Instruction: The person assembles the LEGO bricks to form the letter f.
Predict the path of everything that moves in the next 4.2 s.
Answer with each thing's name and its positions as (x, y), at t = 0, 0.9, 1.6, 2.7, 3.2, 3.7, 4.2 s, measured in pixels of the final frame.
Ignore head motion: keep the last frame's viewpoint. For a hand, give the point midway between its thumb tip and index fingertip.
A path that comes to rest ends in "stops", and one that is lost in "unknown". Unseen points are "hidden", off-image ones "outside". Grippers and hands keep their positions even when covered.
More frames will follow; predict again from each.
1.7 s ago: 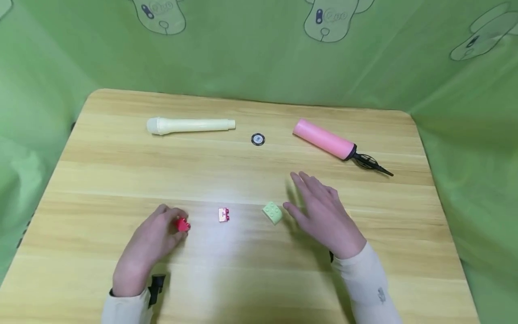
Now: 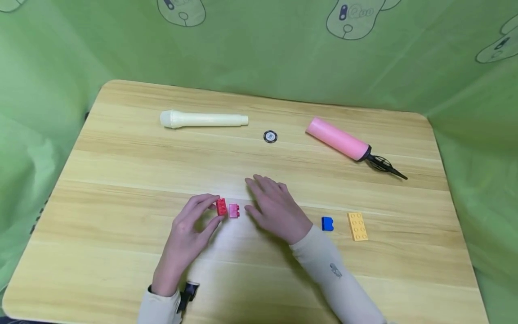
red LEGO brick: (221, 207) (217, 205) (228, 200) (241, 194) (249, 196) (253, 199) (253, 202)
red LEGO brick: (234, 211) (234, 211) (236, 210) (253, 193) (265, 191) (263, 200) (263, 202)
left hand: (235, 208) (230, 206) (242, 202) (254, 197) (262, 199) (267, 202) (269, 204)
right hand: (259, 193) (249, 209) (245, 207) (264, 194) (277, 193) (273, 201) (273, 204)

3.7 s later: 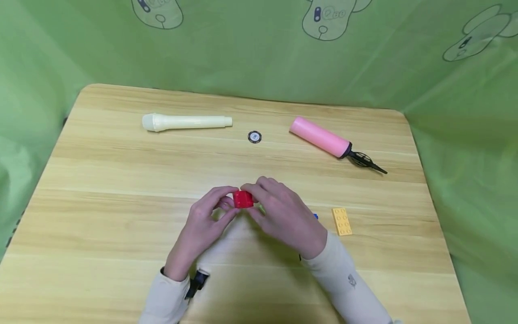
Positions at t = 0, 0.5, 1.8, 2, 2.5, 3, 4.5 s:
right hand: (257, 200) (257, 202) (257, 200) (257, 200) (256, 199) (258, 197) (269, 192)

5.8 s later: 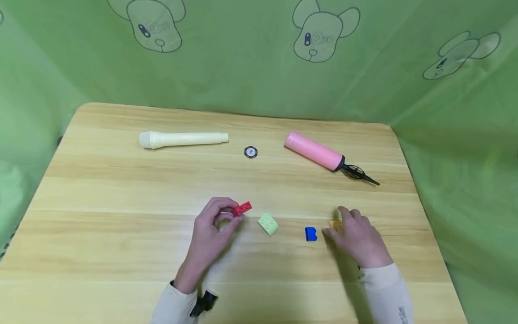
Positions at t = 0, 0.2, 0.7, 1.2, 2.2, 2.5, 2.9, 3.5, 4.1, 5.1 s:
long yellow LEGO plate: (336, 226) (337, 226) (337, 225) (335, 222) (303, 207) (293, 204) (282, 201) (269, 206) (267, 208) (264, 206)
right hand: (343, 218) (344, 222) (346, 224) (344, 221) (307, 204) (295, 200) (281, 203) (268, 206) (265, 207) (265, 209)

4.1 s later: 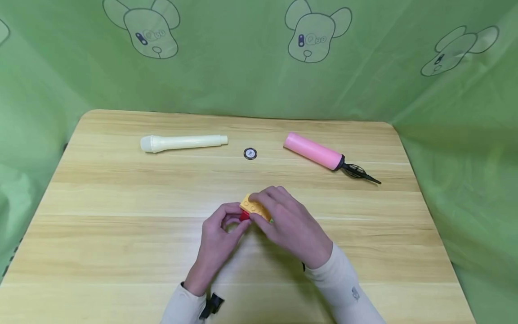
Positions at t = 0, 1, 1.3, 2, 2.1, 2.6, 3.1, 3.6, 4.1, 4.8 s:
right hand: (263, 207) (263, 210) (263, 212) (258, 211) (258, 211) (277, 205) (296, 206) (310, 227) (316, 230) (321, 230)

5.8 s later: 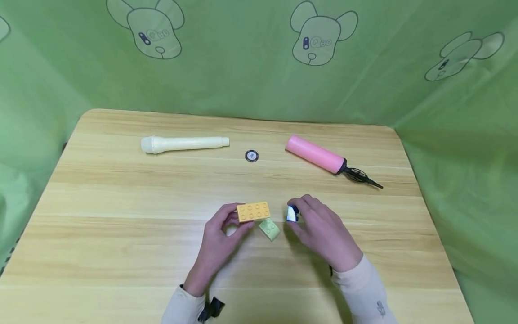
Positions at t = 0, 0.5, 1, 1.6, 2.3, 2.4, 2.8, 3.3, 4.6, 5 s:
blue LEGO brick: (292, 213) (277, 213) (263, 218) (260, 217) (261, 219) (262, 218) (260, 221) (259, 217) (244, 206) (245, 206)
right hand: (302, 214) (286, 215) (269, 220) (267, 220) (268, 221) (269, 221) (267, 224) (266, 220) (274, 223) (275, 226)

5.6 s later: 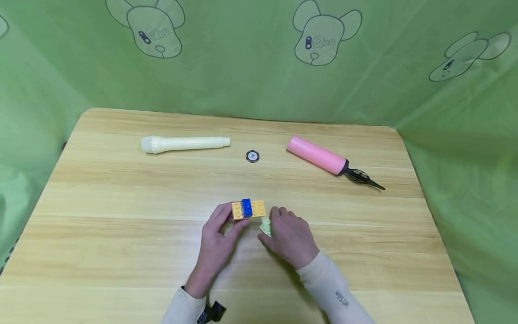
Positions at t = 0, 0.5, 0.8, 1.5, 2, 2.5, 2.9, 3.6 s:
long yellow LEGO plate: (251, 209) (252, 209) (252, 209) (252, 209) (240, 211) stops
light green LEGO brick: (266, 227) (268, 224) (276, 211) (273, 199) (257, 201) (254, 204) (254, 203) (258, 203)
right hand: (278, 230) (278, 225) (284, 211) (281, 199) (267, 202) (263, 204) (264, 204) (268, 203)

